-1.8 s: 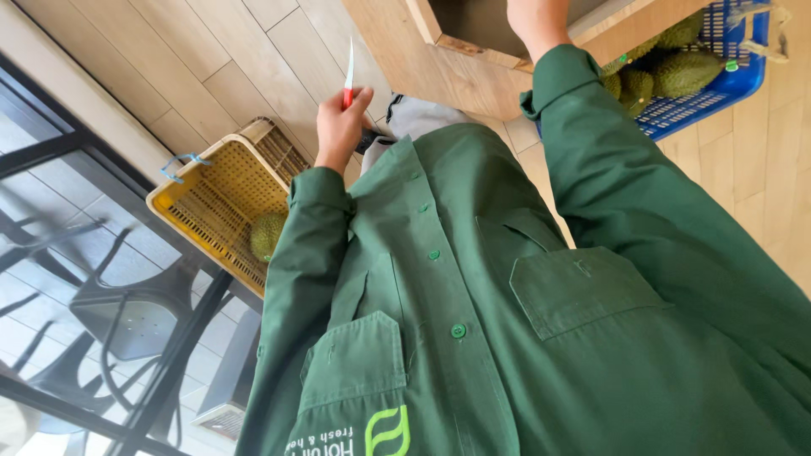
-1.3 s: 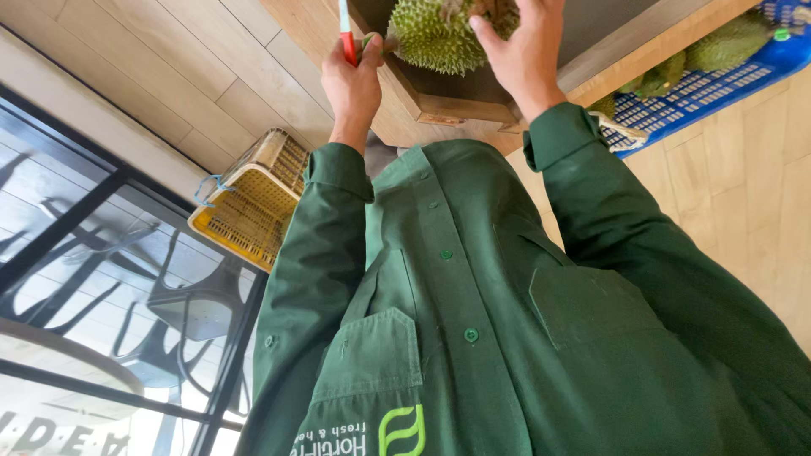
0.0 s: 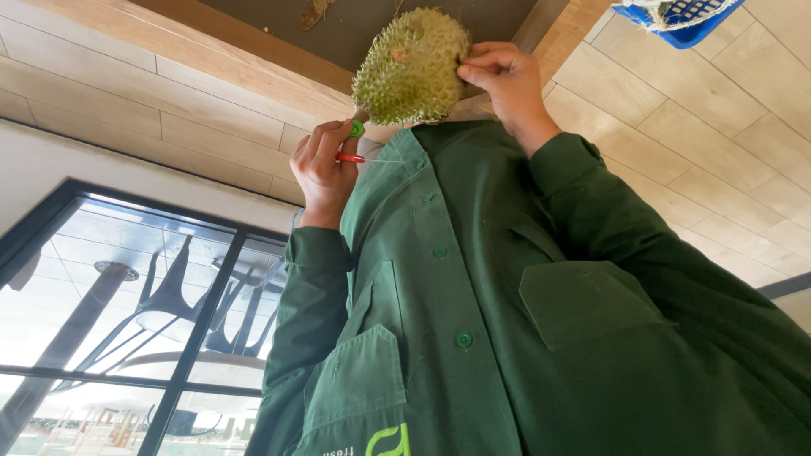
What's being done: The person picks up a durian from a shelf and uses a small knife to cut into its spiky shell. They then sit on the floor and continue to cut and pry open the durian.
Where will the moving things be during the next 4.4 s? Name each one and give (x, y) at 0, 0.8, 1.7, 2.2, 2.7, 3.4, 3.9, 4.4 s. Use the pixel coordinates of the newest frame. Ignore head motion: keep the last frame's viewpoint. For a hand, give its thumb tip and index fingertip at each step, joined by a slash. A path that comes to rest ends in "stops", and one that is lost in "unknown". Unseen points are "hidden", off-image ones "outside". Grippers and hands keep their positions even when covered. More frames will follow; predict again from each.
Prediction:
green spiky durian with a tagged stem: (411, 68) (412, 62) (415, 73) (415, 72) (416, 66) (398, 37) (396, 35) (406, 35)
small red-handled knife: (364, 160) (344, 143) (352, 150) (349, 147) (312, 123) (372, 142) (348, 132) (342, 128)
left hand: (357, 129)/(351, 126) (341, 124)/(338, 115) (349, 126)/(345, 118) (347, 126)/(344, 118) (341, 116)/(328, 108) (366, 110)/(377, 103) (350, 106)/(356, 98) (347, 108)/(355, 100)
right hand: (463, 72)/(467, 61) (470, 78)/(471, 68) (448, 32)/(432, 36) (434, 40)/(435, 36) (478, 23)/(477, 22) (416, 98)/(428, 67) (419, 91)/(433, 61) (456, 40)/(461, 25)

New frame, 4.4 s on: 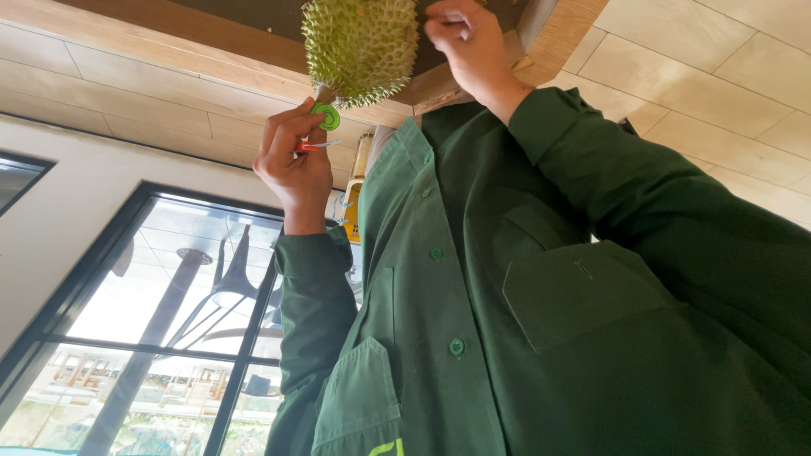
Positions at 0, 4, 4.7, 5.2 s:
green spiky durian with a tagged stem: (361, 41) (373, 55) (380, 61) (383, 66)
small red-handled knife: (313, 146) (374, 212) (390, 209) (391, 207)
left hand: (317, 124)/(319, 117) (355, 168)/(355, 155) (373, 174)/(372, 156) (366, 176)/(374, 158)
right hand: (433, 27)/(438, 9) outside unknown

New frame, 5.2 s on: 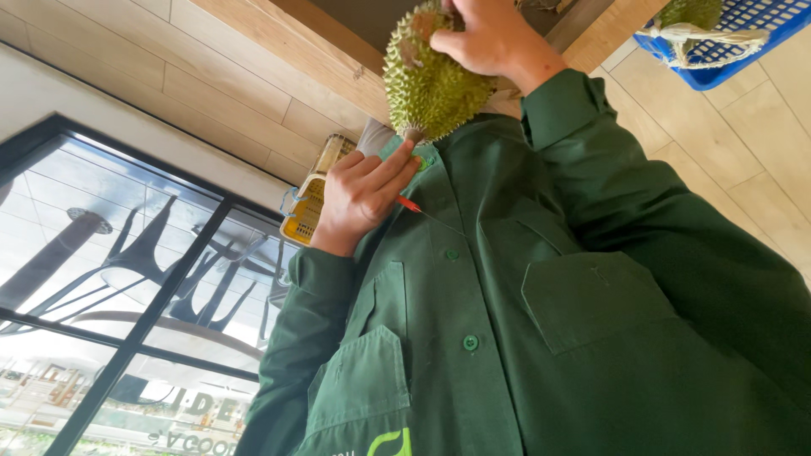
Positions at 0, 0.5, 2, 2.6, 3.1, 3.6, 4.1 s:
green spiky durian with a tagged stem: (437, 73) (421, 75) (406, 68) (410, 63) (408, 67) stops
small red-handled knife: (418, 210) (419, 207) (419, 204) (417, 200) (379, 210) stops
left hand: (399, 175)/(415, 159) (399, 169)/(410, 158) (404, 163)/(408, 149) (397, 162)/(410, 150) (363, 168)/(376, 162) stops
right hand: (430, 39)/(432, 9) (463, 36)/outside (431, 26)/(439, 5) outside (453, 22)/(447, 9) (443, 41)/(440, 40) outside

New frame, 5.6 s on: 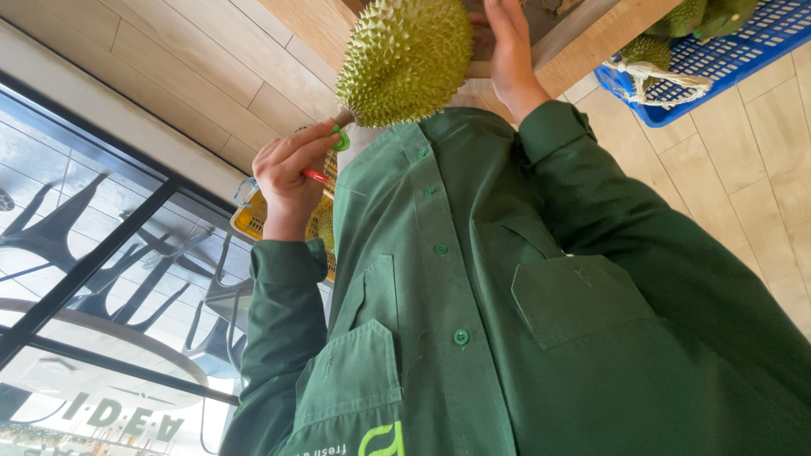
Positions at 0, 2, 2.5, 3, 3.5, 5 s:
green spiky durian with a tagged stem: (405, 57) (390, 41) (384, 47) (380, 47) (380, 49) (337, 108)
small red-handled knife: (327, 181) (271, 122) (268, 121) (268, 119) (268, 120) (185, 161)
left hand: (328, 141)/(332, 139) (302, 108)/(291, 95) (295, 109)/(286, 103) (295, 108)/(283, 99) (293, 111)/(282, 100) (204, 158)/(184, 138)
right hand: (497, 7)/outside outside outside (461, 22)/(462, 9) outside (431, 55)/(391, 56)

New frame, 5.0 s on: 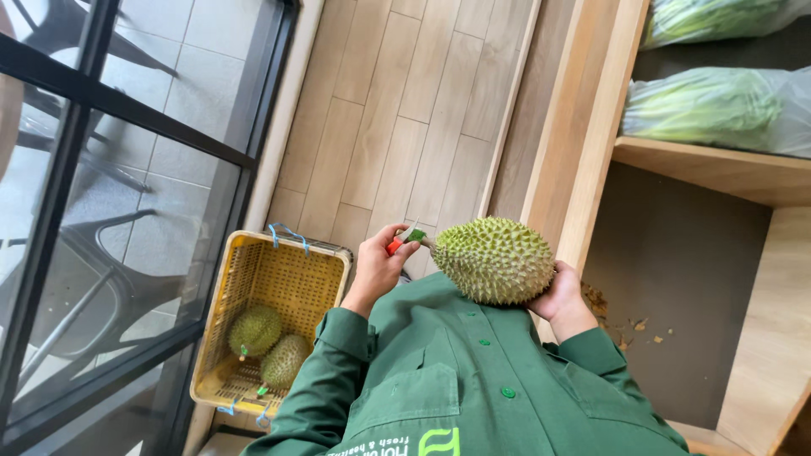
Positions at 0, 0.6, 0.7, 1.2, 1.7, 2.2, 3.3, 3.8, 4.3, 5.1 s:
green spiky durian with a tagged stem: (494, 260) (408, 311) (364, 336) outside outside outside outside (626, 455) (599, 394) (529, 328)
small red-handled knife: (400, 241) (297, 309) (241, 346) outside (67, 409) (394, 454) (629, 454) (585, 415) (554, 361) (492, 327)
left hand: (417, 245)/(409, 229) (330, 324)/(321, 304) (278, 360)/(268, 340) outside (73, 440)/(95, 419) outside outside (594, 430)/(591, 420) (563, 370)/(558, 363) (501, 331)/(495, 329)
right hand: (549, 261)/(520, 250) (459, 292)/(432, 284) (413, 307)/(387, 301) (127, 388)/(94, 401) outside outside outside outside/(641, 452) (629, 402)/(613, 386) (554, 319)/(544, 319)

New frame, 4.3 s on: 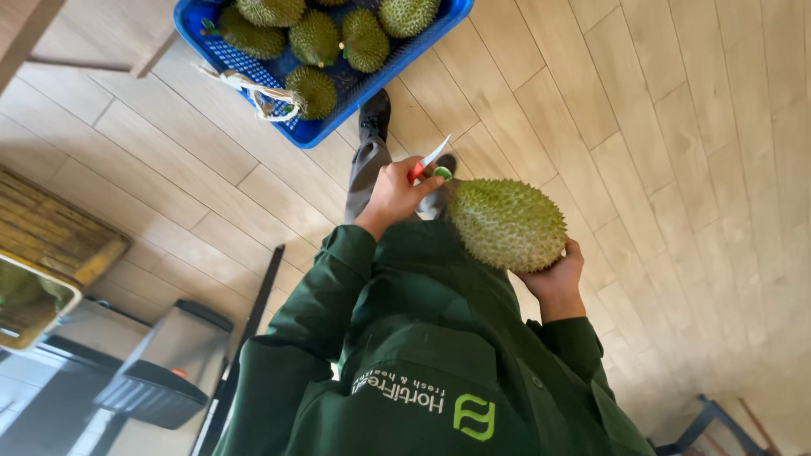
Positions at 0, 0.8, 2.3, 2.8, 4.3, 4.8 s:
green spiky durian with a tagged stem: (508, 224) (401, 153) (371, 111) stops
small red-handled knife: (423, 163) (337, 154) (319, 117) (319, 118) hidden hidden
left hand: (439, 179)/(431, 169) (352, 158)/(343, 159) (329, 115)/(327, 121) (329, 114)/(326, 121) (316, 114)/(314, 129) unknown
right hand: (562, 233)/(532, 209) (441, 139)/(427, 143) (398, 95)/(393, 100) (397, 93)/(395, 109) (401, 91)/(402, 100) unknown

